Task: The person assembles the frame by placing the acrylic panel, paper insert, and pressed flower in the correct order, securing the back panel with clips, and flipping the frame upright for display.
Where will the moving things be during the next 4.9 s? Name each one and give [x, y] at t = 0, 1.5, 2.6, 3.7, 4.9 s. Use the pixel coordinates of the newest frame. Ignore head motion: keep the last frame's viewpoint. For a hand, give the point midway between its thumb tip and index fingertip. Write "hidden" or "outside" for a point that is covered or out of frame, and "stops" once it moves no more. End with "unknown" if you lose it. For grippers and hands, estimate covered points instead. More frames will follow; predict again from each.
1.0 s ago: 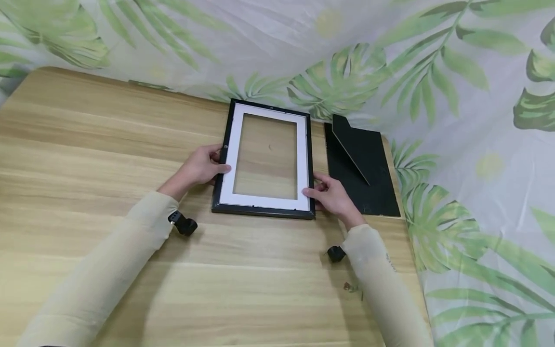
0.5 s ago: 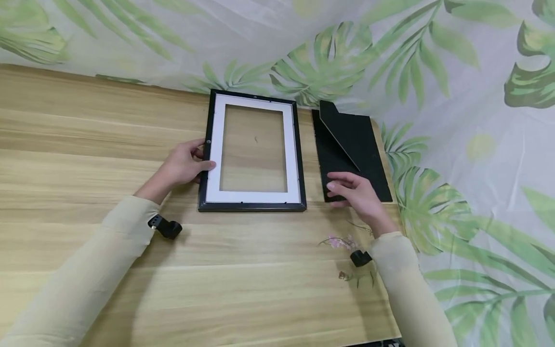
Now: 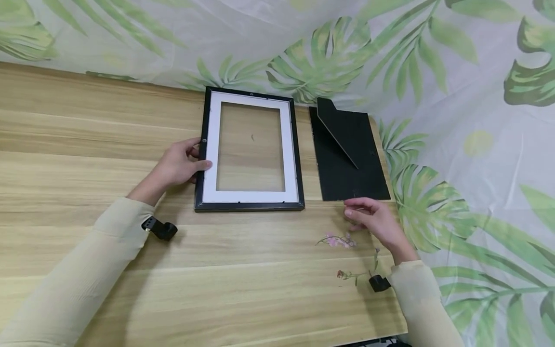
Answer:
right hand: [334, 207] [338, 221] stops

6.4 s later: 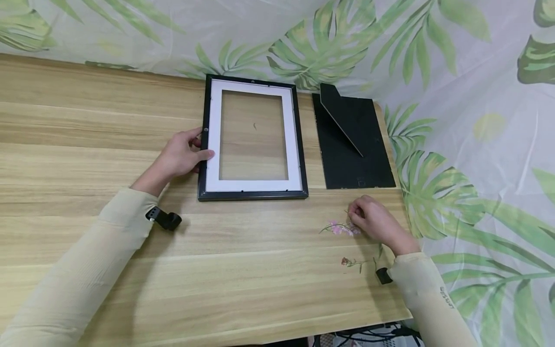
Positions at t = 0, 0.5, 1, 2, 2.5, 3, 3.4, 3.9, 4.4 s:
yellow pressed flower: hidden hidden [352, 217] [356, 201] [350, 200] [341, 193] [333, 186] [314, 170] [296, 159]
right hand: [340, 214] [340, 214] [341, 215] [344, 194] [332, 183] [321, 175] [313, 167] [295, 153] [273, 139]

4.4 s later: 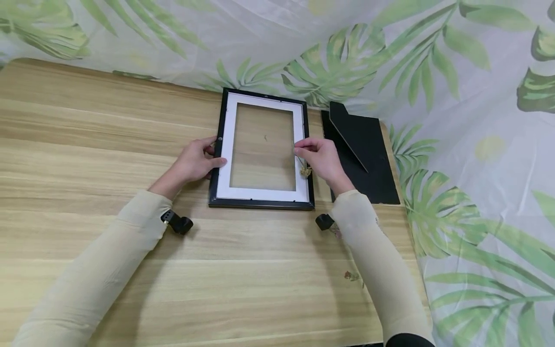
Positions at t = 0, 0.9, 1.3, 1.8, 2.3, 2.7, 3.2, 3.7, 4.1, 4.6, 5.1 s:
yellow pressed flower: [305, 170] [271, 141] [261, 135] stops
right hand: [285, 150] [251, 118] [244, 113] [240, 114] [239, 114] [241, 113] [254, 116] [275, 131] [293, 152] [321, 187] [353, 215]

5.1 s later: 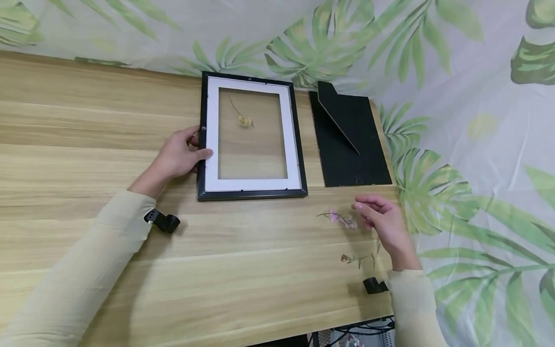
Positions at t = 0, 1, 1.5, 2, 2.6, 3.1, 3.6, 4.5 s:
small purple flower with green stem: [378, 247] [378, 245] [379, 229] [372, 215] [372, 214] [363, 218] stops
right hand: [344, 202] [367, 250] [367, 232] [366, 217] [366, 232] stops

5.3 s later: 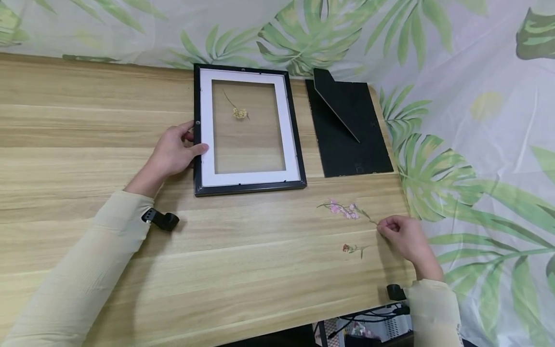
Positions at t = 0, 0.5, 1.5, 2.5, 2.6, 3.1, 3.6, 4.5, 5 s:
small purple flower with green stem: [363, 213] [365, 212] [368, 203] [361, 191] [360, 188] [343, 168] [323, 150] [283, 117] [266, 105]
right hand: [368, 226] [368, 226] [367, 219] [360, 206] [358, 203] [341, 186] [321, 166] [280, 132] [263, 119]

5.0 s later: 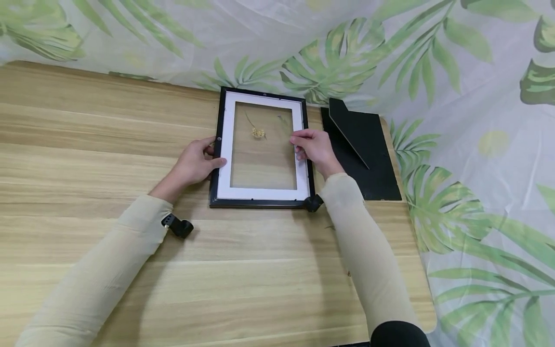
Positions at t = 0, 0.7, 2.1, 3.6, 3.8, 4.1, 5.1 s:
right hand: [280, 138] [270, 133] [278, 132] [325, 197] [328, 207] [332, 221] [364, 264]

